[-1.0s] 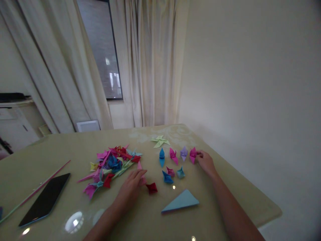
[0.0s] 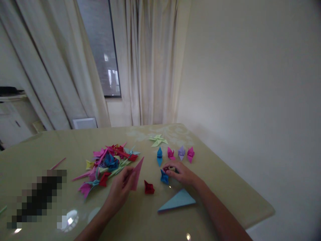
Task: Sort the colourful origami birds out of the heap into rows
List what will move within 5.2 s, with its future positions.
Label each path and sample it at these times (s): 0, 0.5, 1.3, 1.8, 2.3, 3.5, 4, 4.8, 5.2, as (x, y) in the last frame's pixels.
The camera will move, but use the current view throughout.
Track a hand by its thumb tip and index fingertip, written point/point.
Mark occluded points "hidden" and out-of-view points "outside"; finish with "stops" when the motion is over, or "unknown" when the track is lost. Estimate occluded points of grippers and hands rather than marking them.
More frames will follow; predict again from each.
pink folded paper triangle: (136, 174) (157, 197) (177, 198) (174, 201) (169, 202) (168, 208) (176, 206) (176, 206) hidden
light blue folded paper triangle: hidden hidden hidden hidden hidden (130, 147) (166, 180) (191, 194) (177, 205)
pale green folded paper triangle: (121, 167) (121, 167) (121, 167) (121, 167) (123, 164) (126, 160) (153, 189) (139, 179) (148, 179)
left hand: (137, 173)/(137, 173) (155, 191)/(153, 192) (158, 207)/(160, 206) (159, 204)/(158, 208) (132, 174)/(132, 178) (116, 162)/(119, 164) (144, 184)/(147, 187) (141, 179)/(139, 179) (146, 183)/(143, 193)
right hand: (166, 171)/(163, 169) (158, 190)/(159, 191) (177, 189)/(175, 192) (174, 191)/(173, 192) (169, 213)/(170, 201) (170, 216)/(170, 207) (170, 174)/(173, 160) (194, 196)/(193, 200) (182, 196)/(181, 196)

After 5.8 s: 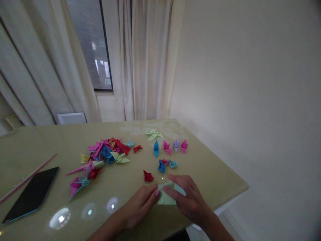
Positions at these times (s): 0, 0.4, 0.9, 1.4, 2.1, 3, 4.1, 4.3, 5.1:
pale green folded paper triangle: (166, 195) (178, 187) (176, 189) (174, 192) (172, 192) (176, 193) stops
pale green origami bird: (120, 158) (120, 158) (120, 158) (120, 158) (120, 158) (123, 157) (155, 155) stops
small red origami: (137, 149) (137, 149) (137, 149) (137, 149) (137, 149) (137, 149) (143, 151) (161, 159) (183, 162)
left hand: (160, 192)/(161, 199) (162, 195)/(165, 184) (160, 196)/(163, 187) (159, 196)/(162, 192) (159, 193)/(158, 194) (122, 159)/(123, 161) (140, 152)/(141, 153) (156, 159)/(157, 162) (131, 144)/(132, 145)
right hand: (175, 193)/(164, 189) (186, 178)/(186, 185) (178, 179)/(182, 186) (169, 202)/(170, 181) (168, 200)/(169, 185) (171, 157)/(167, 155) (183, 146)/(181, 142) (165, 166)/(163, 154) (186, 162)/(186, 166)

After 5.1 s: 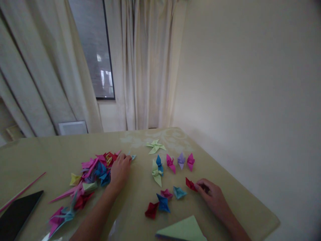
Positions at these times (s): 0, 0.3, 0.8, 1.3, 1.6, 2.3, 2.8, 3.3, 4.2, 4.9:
small red origami: (191, 185) (186, 190) (184, 193) stops
light blue origami bird: (132, 158) (134, 160) (152, 160) (168, 170) (169, 173) (167, 174) stops
red folded paper triangle: (120, 164) (120, 164) (120, 164) (126, 165) (130, 166) (159, 176) (187, 213) (180, 230) (181, 234) (181, 234)
small blue origami: hidden hidden hidden hidden hidden hidden hidden hidden (148, 196) (190, 195)
blue origami bird: (102, 173) (102, 173) (102, 173) (102, 173) (102, 173) (102, 173) (102, 173) (102, 173) (102, 173) (132, 188)
left hand: (130, 160)/(131, 160) (131, 163)/(131, 161) (149, 160)/(149, 163) (134, 169)/(136, 166) (129, 176)/(130, 174) (157, 170)/(153, 169) (147, 199)/(147, 195) (101, 184)/(102, 181) (131, 198)/(133, 193) (128, 207)/(134, 203)
right hand: (194, 184)/(194, 188) (190, 190)/(190, 192) (187, 181)/(185, 178) (171, 168)/(172, 171) (172, 171)/(172, 173) (167, 173)/(165, 171) (184, 199)/(189, 208) (182, 219)/(193, 218) (151, 196)/(150, 200) (176, 193)/(173, 192)

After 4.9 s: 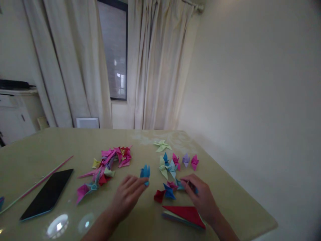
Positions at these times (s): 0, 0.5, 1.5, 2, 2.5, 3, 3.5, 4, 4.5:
blue origami bird: (145, 174) (156, 184) (185, 169) stops
small pale green origami: (109, 173) (109, 173) (118, 169) (153, 177) (169, 169) (205, 185) stops
small red origami: (103, 180) (103, 180) (103, 180) (103, 180) (103, 180) (122, 175) (138, 177) (138, 189) (113, 237)
small light pink origami: hidden hidden hidden hidden hidden (124, 166) (138, 167) (133, 170) (128, 173)
left hand: (143, 186)/(147, 185) (150, 202)/(154, 201) (115, 170)/(114, 165) (148, 179)/(149, 177) (146, 181)/(149, 174) (118, 177)/(121, 170) (136, 179)/(136, 174) (136, 179)/(137, 181) (124, 179)/(130, 172)
right hand: (182, 181)/(179, 181) (159, 183)/(161, 188) (183, 159)/(181, 159) (163, 182)/(162, 174) (173, 174)/(172, 173) (206, 178)/(204, 178) (140, 184)/(137, 172) (144, 184)/(138, 171) outside/(115, 222)

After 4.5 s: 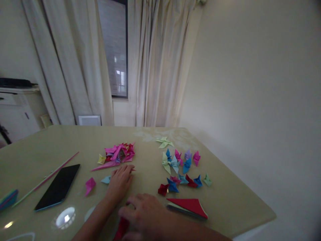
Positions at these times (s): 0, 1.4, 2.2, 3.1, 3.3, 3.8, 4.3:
small red origami: (122, 228) (213, 181) hidden (216, 182) stops
small light pink origami: (132, 169) (151, 172) (160, 154) stops
light blue origami bird: (107, 180) (107, 180) hidden (136, 177) (144, 183) (151, 198) (201, 165)
left hand: (129, 174)/(134, 169) (151, 165)/(149, 167) (123, 173)/(118, 164) (141, 175)/(143, 165) (144, 180)/(150, 167) (149, 190)/(156, 177) (103, 172)/(99, 171)
right hand: outside/(122, 214) (214, 174)/(212, 169) (214, 175)/(213, 177) (222, 173)/(219, 174) (216, 176)/(213, 175) (149, 191)/(148, 192) (204, 165)/(201, 164)

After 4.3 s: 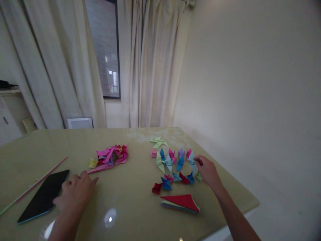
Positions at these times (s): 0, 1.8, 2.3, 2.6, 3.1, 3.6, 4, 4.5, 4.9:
magenta puffed origami: hidden (147, 200) (149, 198) (151, 197) (153, 196) (149, 202) (156, 186) (152, 170) (151, 176)
large pink origami crane: (106, 155) (106, 155) (106, 155) (106, 155) (106, 155) (104, 156) (115, 160) (123, 167) (129, 172)
left hand: (95, 176)/(90, 175) (153, 201)/(158, 188) (125, 170)/(129, 171) (117, 172)/(115, 165) (115, 171)/(108, 164) (112, 167)/(109, 159) (107, 164)/(103, 159) (114, 169)/(117, 162) (123, 169)/(123, 166)

